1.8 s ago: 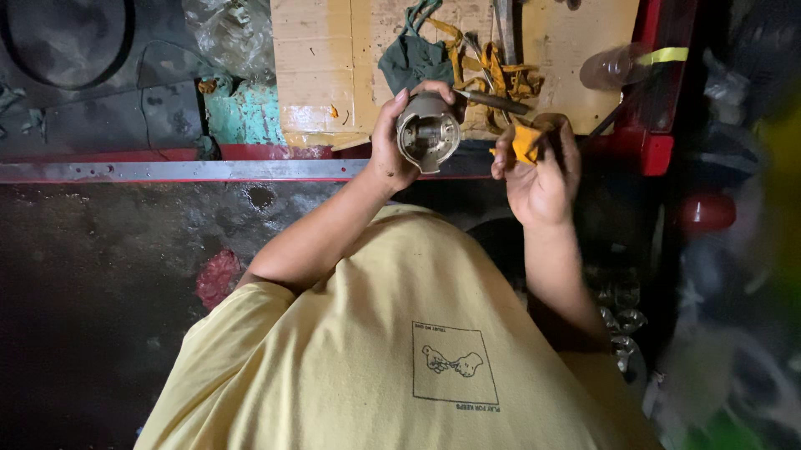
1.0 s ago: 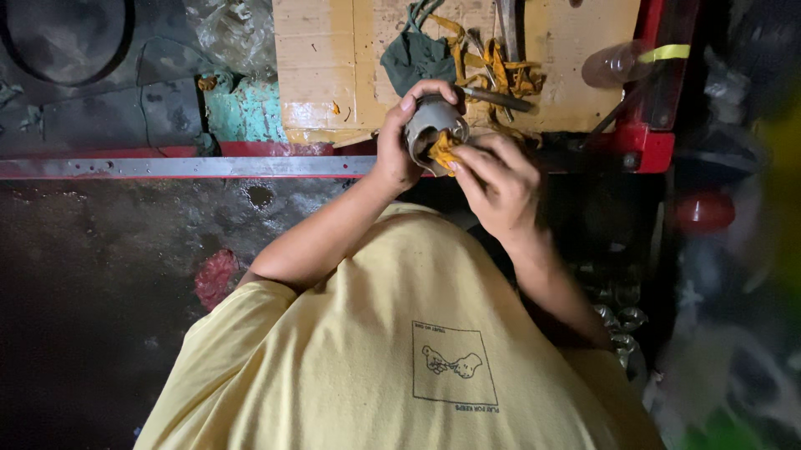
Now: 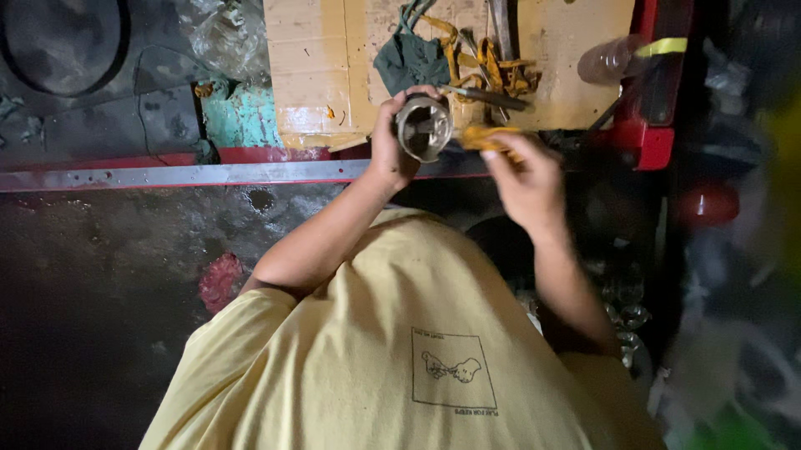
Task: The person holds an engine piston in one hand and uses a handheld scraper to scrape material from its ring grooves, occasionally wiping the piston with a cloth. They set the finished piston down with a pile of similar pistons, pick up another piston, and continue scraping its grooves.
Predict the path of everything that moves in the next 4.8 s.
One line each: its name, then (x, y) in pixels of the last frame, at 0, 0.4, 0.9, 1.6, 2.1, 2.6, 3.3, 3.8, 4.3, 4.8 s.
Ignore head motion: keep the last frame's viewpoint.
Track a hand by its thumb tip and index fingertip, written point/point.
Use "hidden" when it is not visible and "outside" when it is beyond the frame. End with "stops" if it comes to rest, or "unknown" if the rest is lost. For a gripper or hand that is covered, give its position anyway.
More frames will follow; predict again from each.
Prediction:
grey metal engine piston: (423, 127) (415, 129) (411, 127) (402, 133) (394, 136) (389, 141) (389, 155) (399, 154) (410, 142) (423, 152)
orange cloth rag: (488, 139) (519, 96) (499, 82) stops
metal scraper with dark handle: (488, 98) (483, 97) (492, 109) (517, 88) (535, 102) (525, 188) (451, 209) (458, 204) (517, 179) (512, 208)
left hand: (399, 93)/(432, 96) (394, 94)/(426, 101) (394, 96)/(424, 97) (395, 93)/(428, 116) (385, 95)/(422, 118) (365, 104)/(410, 115) (357, 120)/(400, 120) (370, 121)/(417, 123) (378, 108)/(417, 105) (390, 121)/(437, 118)
right hand: (488, 151)/(490, 133) (517, 124)/(522, 107) (504, 125)/(512, 102) (523, 102)/(539, 89) (576, 116)/(564, 102) (501, 194)/(513, 177) (411, 203)/(425, 195) (421, 200)/(439, 194) (484, 178)/(502, 164) (476, 201)/(496, 196)

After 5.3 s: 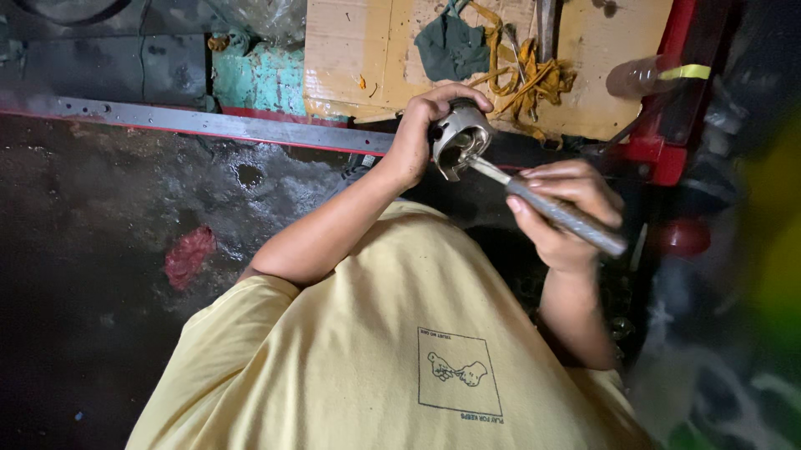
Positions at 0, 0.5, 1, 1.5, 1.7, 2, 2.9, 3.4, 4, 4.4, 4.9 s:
grey metal engine piston: (461, 138) (461, 127) (445, 107) (440, 111) (451, 109) (463, 120) (492, 223) (494, 225) (490, 217) (482, 218) (480, 211)
metal scraper with dark handle: (548, 205) (483, 194) (497, 174) (477, 187) (475, 177) (526, 183) (504, 292) (514, 299) (514, 289) (507, 281) (511, 271)
left hand: (439, 105)/(480, 107) (439, 93)/(474, 99) (430, 66)/(467, 76) (427, 76)/(462, 89) (433, 66)/(469, 81) (451, 82)/(478, 99) (513, 189)/(521, 214) (512, 193)/(521, 216) (506, 185)/(516, 209) (494, 183)/(508, 206) (486, 175)/(508, 194)
right hand: (510, 191)/(539, 192) (457, 172)/(477, 172) (468, 155)/(491, 154) (460, 161)/(476, 157) (463, 151)/(478, 152) (502, 159)/(525, 163) (495, 275)/(506, 275) (506, 276)/(520, 287) (502, 269)/(517, 279) (490, 264)/(505, 268) (494, 255)/(509, 259)

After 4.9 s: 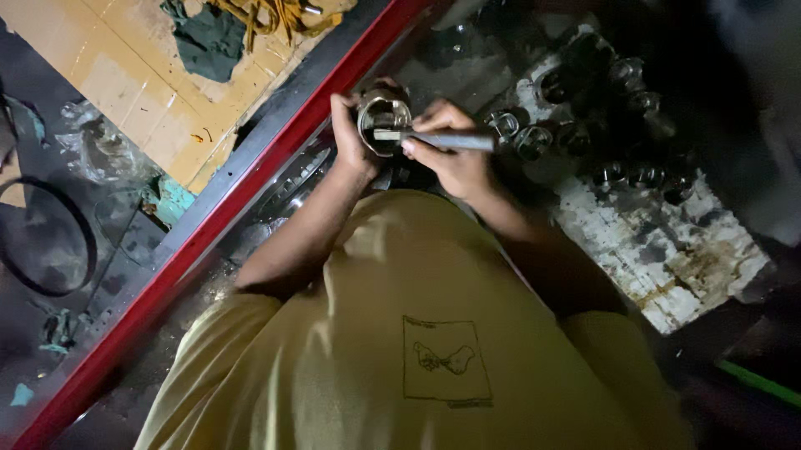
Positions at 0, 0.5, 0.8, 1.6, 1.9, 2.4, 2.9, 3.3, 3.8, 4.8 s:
grey metal engine piston: (383, 121) (366, 112) (377, 112) (366, 109) (357, 109) (331, 81) (340, 88) (387, 110) (474, 141) (529, 172)
metal scraper with dark handle: (438, 140) (433, 139) (443, 134) (473, 119) (487, 91) (427, 39) (372, 68) (422, 101) (518, 144) hidden
left hand: (350, 92)/(388, 83) (340, 87)/(381, 79) (347, 85)/(388, 79) (332, 83)/(379, 70) (327, 82)/(359, 64) (308, 44)/(326, 46) (319, 55)/(342, 65) (373, 99)/(386, 87) (472, 124)/(473, 113) (534, 170)/(538, 150)
right hand: (411, 144)/(425, 133) (403, 141)/(416, 133) (415, 135)/(429, 127) (443, 129)/(453, 108) (439, 93)/(447, 74) (395, 43)/(397, 38) (361, 77)/(374, 65) (408, 107)/(423, 110) (495, 144)/(505, 133) (540, 169)/(546, 162)

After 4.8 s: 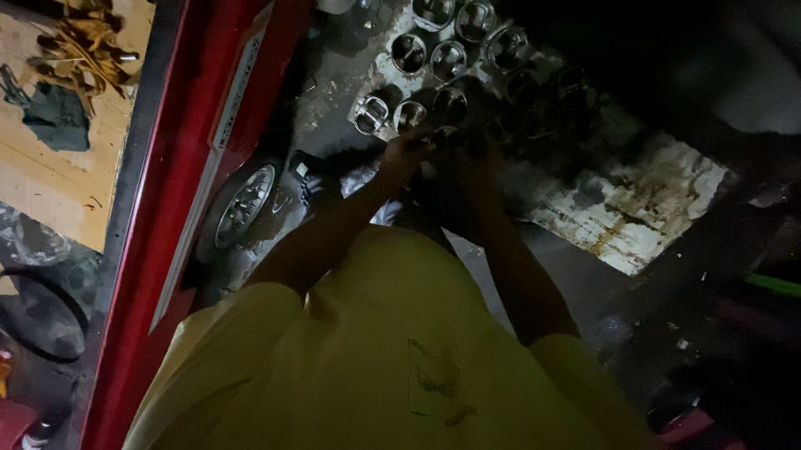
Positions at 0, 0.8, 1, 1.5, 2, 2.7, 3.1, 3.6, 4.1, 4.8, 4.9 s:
grey metal engine piston: (442, 143) (445, 146) (445, 147) (448, 144) (447, 138) (491, 137) (491, 137) (491, 137) (491, 137) hidden hidden
metal scraper with dark handle: hidden hidden hidden hidden hidden hidden hidden hidden (502, 108) (395, 85) (368, 82)
grey metal engine piston: (523, 87) (523, 87) (523, 87) (523, 87) (523, 87) (523, 87) (523, 87) (519, 96) (459, 94) (258, 139) (225, 140)
left hand: (445, 139)/(446, 117) (443, 140)/(443, 113) (438, 145)/(442, 118) (445, 138)/(448, 108) (441, 136)/(441, 101) (498, 102)/(492, 73) (497, 98)/(491, 68) (490, 101)/(491, 89) (429, 113)/(423, 100) (289, 143)/(292, 105) (265, 142)/(269, 105)
right hand: (449, 137)/(457, 127) (445, 140)/(458, 121) (444, 140)/(457, 123) (444, 140)/(455, 125) (450, 134)/(460, 122) (524, 89)/(537, 86) (520, 87)/(528, 82) (518, 104)/(527, 95) (479, 108)/(492, 108) (359, 111)/(360, 90) (333, 109)/(335, 89)

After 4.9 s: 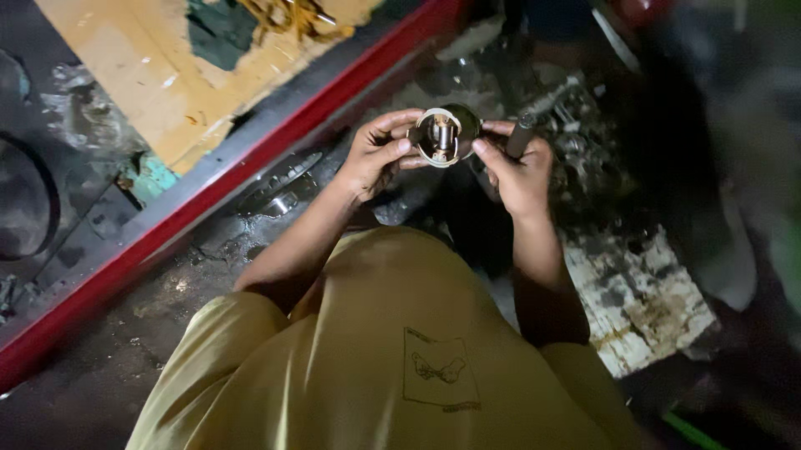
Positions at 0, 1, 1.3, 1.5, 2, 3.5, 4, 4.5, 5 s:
metal scraper with dark handle: (519, 138) (531, 181) hidden hidden hidden hidden (553, 156) (548, 177) (520, 160)
grey metal engine piston: (443, 135) (499, 151) (555, 195) (563, 200) (597, 191) hidden hidden hidden hidden
grey metal engine piston: (541, 128) (541, 128) (541, 128) (541, 128) (541, 128) (535, 130) (550, 135) (517, 154) (456, 137)
left hand: (408, 142)/(421, 114) (468, 154)/(478, 136) (521, 191)/(529, 174) (542, 197)/(557, 184) (572, 186)/(586, 165) (519, 118)/(528, 111) (523, 135)/(518, 125) (472, 145)/(479, 135) (421, 143)/(432, 116)
right hand: (478, 143)/(484, 129) (509, 167)/(509, 164) (534, 209)/(545, 194) (547, 204)/(555, 198) (576, 187)/(585, 189) (518, 138)/(528, 145) (539, 154)/(548, 155) (515, 177)/(519, 179) (482, 160)/(492, 153)

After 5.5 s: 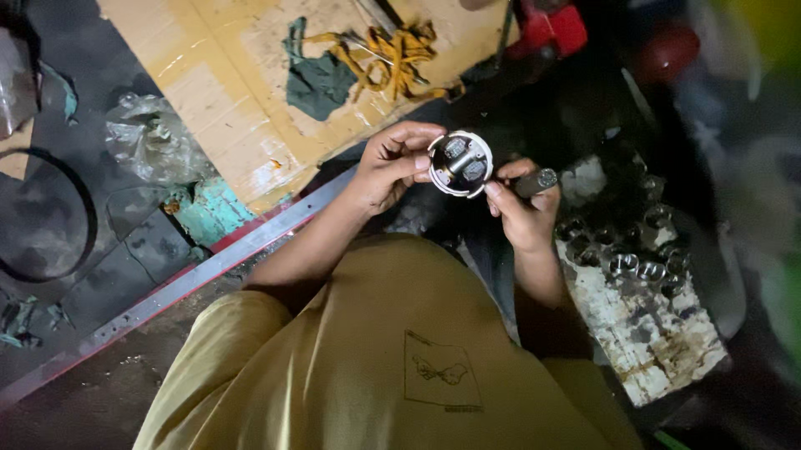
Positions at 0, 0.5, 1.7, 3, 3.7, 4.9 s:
metal scraper with dark handle: (533, 184) (491, 164) (464, 98) (417, 165) (437, 119) (424, 161)
grey metal engine piston: (461, 162) (401, 150) (390, 96) (359, 132) (376, 149) (345, 155)
left hand: (428, 160)/(438, 132) (383, 163)/(383, 125) (376, 123)/(358, 74) (342, 131)/(354, 111) (354, 127)/(364, 118) (338, 109)/(343, 128)
right hand: (490, 186)/(500, 181) (461, 175)/(463, 158) (436, 136)/(431, 96) (405, 137)/(390, 130) (410, 134)/(404, 120) (410, 172)/(416, 157)

